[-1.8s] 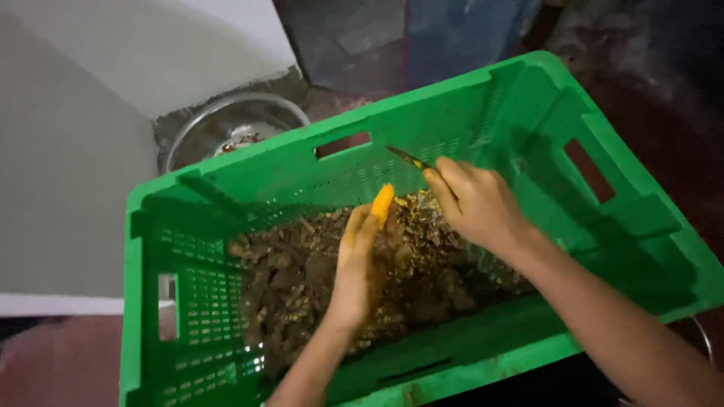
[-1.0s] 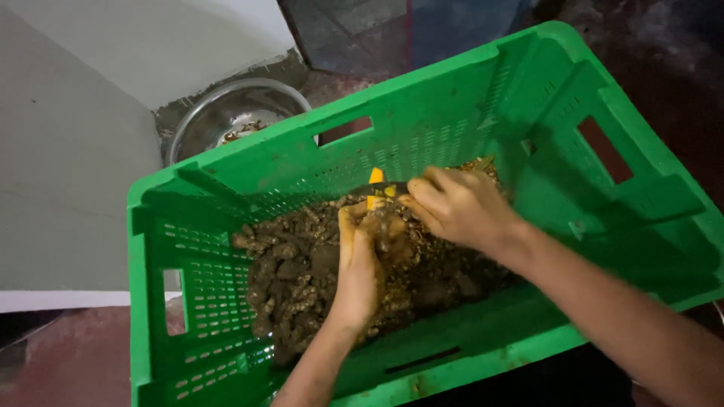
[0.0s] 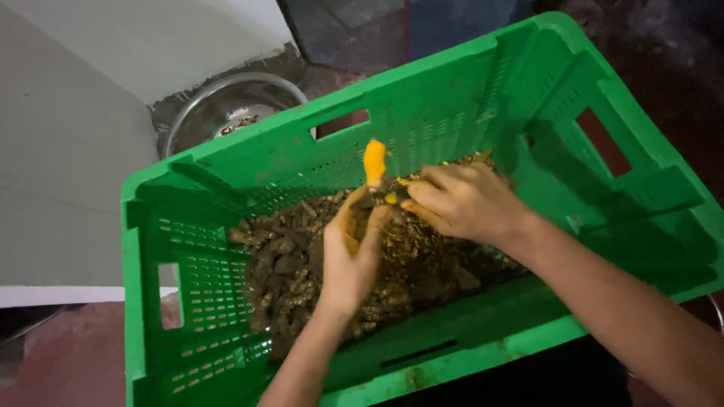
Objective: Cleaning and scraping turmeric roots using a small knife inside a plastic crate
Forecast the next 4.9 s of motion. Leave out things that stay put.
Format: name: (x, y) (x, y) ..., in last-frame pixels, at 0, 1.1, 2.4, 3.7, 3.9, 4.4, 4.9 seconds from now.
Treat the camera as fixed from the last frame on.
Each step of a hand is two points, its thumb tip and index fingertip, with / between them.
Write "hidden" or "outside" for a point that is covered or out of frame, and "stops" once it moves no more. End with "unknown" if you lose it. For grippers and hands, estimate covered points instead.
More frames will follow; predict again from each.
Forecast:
partly peeled turmeric root: (374, 173) (352, 187) (363, 178) (381, 194) (377, 190) (368, 198) (370, 197)
small knife: (394, 197) (394, 172) (379, 185) (395, 193) (390, 183) (380, 185) (376, 185)
left hand: (385, 212)/(383, 189) (354, 196)/(366, 194) (355, 208)/(359, 194) (383, 210)/(395, 218) (377, 203)/(393, 213) (370, 203)/(375, 216) (375, 205)/(380, 215)
right hand: (408, 201)/(413, 189) (411, 176)/(421, 167) (391, 196)/(399, 183) (406, 202)/(411, 188) (404, 188)/(413, 180) (391, 195)/(398, 186) (389, 193)/(397, 185)

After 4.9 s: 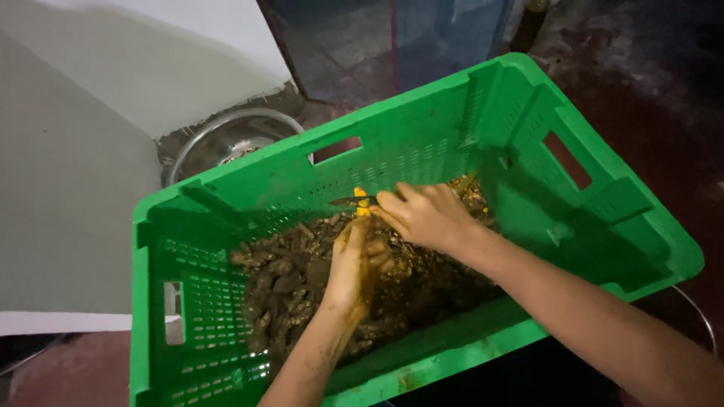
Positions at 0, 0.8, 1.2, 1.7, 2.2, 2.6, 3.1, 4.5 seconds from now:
partly peeled turmeric root: (362, 210) (363, 198) (370, 210) (364, 204) (361, 201) (381, 204) (370, 203) (373, 210)
small knife: (368, 201) (380, 211) (388, 177) (376, 221) (383, 213) (401, 173) (383, 217) (383, 218)
left hand: (367, 218)/(372, 226) (376, 226)/(373, 215) (386, 236)/(376, 216) (380, 237)/(364, 208) (369, 224)/(366, 212) (380, 231)/(387, 221) (375, 230)/(376, 213) (382, 236)/(363, 211)
right hand: (380, 208)/(387, 202) (394, 215)/(395, 209) (399, 196)/(402, 191) (393, 225)/(390, 211) (396, 208)/(404, 201) (412, 184)/(415, 181) (393, 225)/(400, 212) (393, 224)/(402, 211)

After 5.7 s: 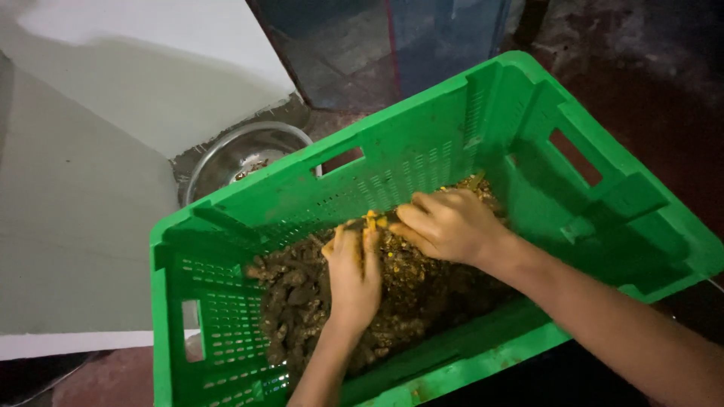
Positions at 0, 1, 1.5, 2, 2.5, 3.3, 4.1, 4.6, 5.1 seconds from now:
partly peeled turmeric root: (371, 223) (374, 212) (366, 212) (366, 206) (371, 203) (373, 208) (364, 197) (363, 208) (365, 208)
small knife: (385, 220) (378, 226) (384, 188) (377, 220) (382, 215) (394, 182) (377, 206) (378, 202) (384, 175)
left hand: (373, 232)/(378, 241) (374, 234)/(373, 215) (374, 235)/(366, 221) (377, 232)/(364, 221) (385, 233)/(365, 223) (379, 230)/(376, 218) (358, 224)/(369, 221) (360, 230)/(372, 223) (372, 236)/(382, 234)
right hand: (396, 229)/(399, 213) (393, 232)/(390, 216) (387, 205)/(400, 196) (392, 221)/(401, 209) (393, 217)/(408, 204) (404, 191)/(420, 186) (392, 208)/(402, 199) (389, 211)/(399, 202) (400, 196)/(415, 187)

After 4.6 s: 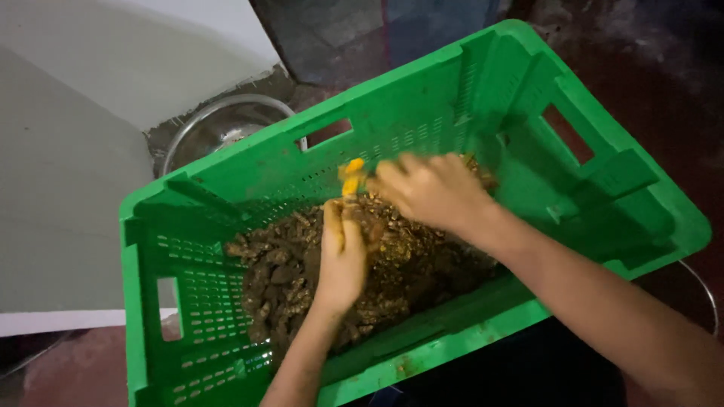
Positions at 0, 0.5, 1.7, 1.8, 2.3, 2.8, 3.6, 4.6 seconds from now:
partly peeled turmeric root: (351, 184) (353, 184) (352, 181) (356, 180) (373, 189) (356, 181) (367, 186) (361, 189)
small knife: (366, 179) (374, 150) (360, 202) (356, 203) (390, 139) (374, 189) (402, 126) (383, 175)
left hand: (348, 207)/(360, 201) (361, 214)/(371, 212) (343, 202)/(342, 198) (344, 206)/(345, 201) (359, 211)/(372, 203) (355, 206)/(364, 206) (365, 211)/(374, 203) (359, 206)/(374, 207)
right hand: (379, 188)/(389, 179) (390, 173)/(406, 163) (380, 185)/(381, 156) (370, 203)/(381, 176) (412, 139)/(419, 124) (398, 175)/(401, 165) (419, 135)/(427, 124) (407, 159)/(415, 143)

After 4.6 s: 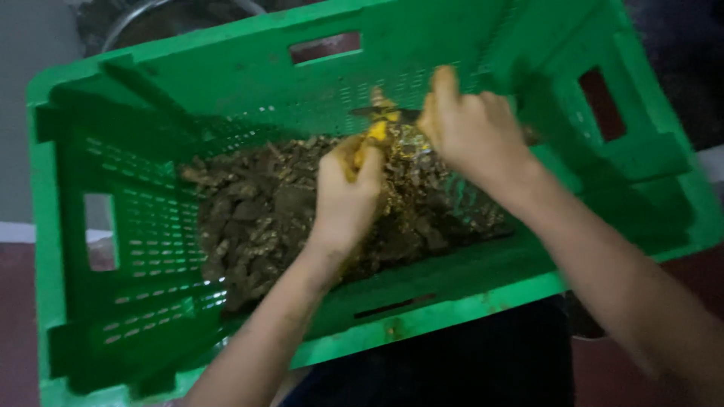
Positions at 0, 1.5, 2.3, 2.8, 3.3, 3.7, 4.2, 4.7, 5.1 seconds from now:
partly peeled turmeric root: (379, 124) (383, 121) (388, 125) (384, 126) (382, 124) (403, 136) (390, 145) (392, 136) (409, 137)
small knife: (397, 115) (407, 122) (414, 117) (404, 110) (404, 135) (432, 88) (409, 120) (396, 155) (428, 88)
left hand: (374, 145)/(388, 150) (379, 139)/(397, 149) (394, 147)/(399, 164) (395, 148)/(402, 164) (383, 150)/(404, 162) (411, 158)/(421, 176) (398, 163)/(416, 185) (389, 162)/(380, 117) (407, 166)/(410, 145)
right hand: (430, 101)/(443, 83) (413, 116)/(434, 121) (425, 116)/(444, 118) (413, 108)/(438, 106) (411, 140)/(433, 140) (432, 96)/(446, 103) (409, 134)/(426, 122) (409, 159)/(414, 135) (425, 107)/(453, 101)

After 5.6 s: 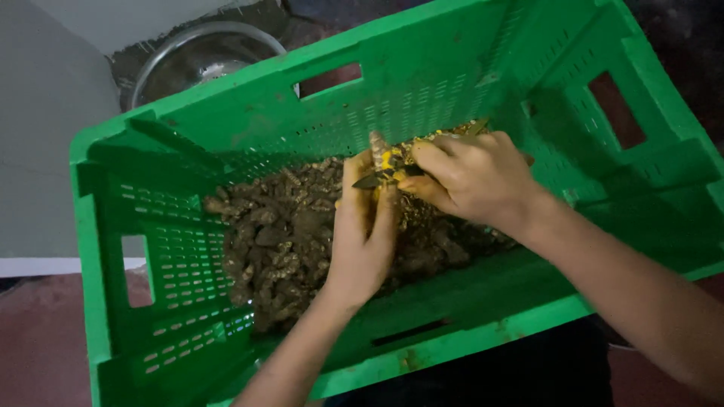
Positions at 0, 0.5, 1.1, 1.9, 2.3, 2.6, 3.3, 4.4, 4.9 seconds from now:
partly peeled turmeric root: (382, 159) (383, 162) (379, 168) (382, 161) (375, 165) (377, 160) (378, 155) (374, 150) (361, 166)
small knife: (397, 174) (426, 116) (400, 147) (414, 108) (395, 153) (404, 138) (404, 116) (387, 167) (399, 111)
left hand: (385, 190)/(384, 154) (391, 178)/(379, 156) (389, 190)/(408, 189) (384, 180)/(406, 184) (378, 189)/(389, 181) (379, 173)/(392, 178) (360, 164)/(390, 189) (373, 171)/(387, 181) (348, 170)/(369, 173)
right hand: (404, 185)/(424, 159) (432, 118)/(463, 115) (394, 150)/(409, 139) (421, 120)/(432, 115) (404, 162)/(416, 141) (421, 140)/(433, 133) (423, 123)/(443, 119) (400, 171)/(399, 152) (417, 127)/(430, 132)

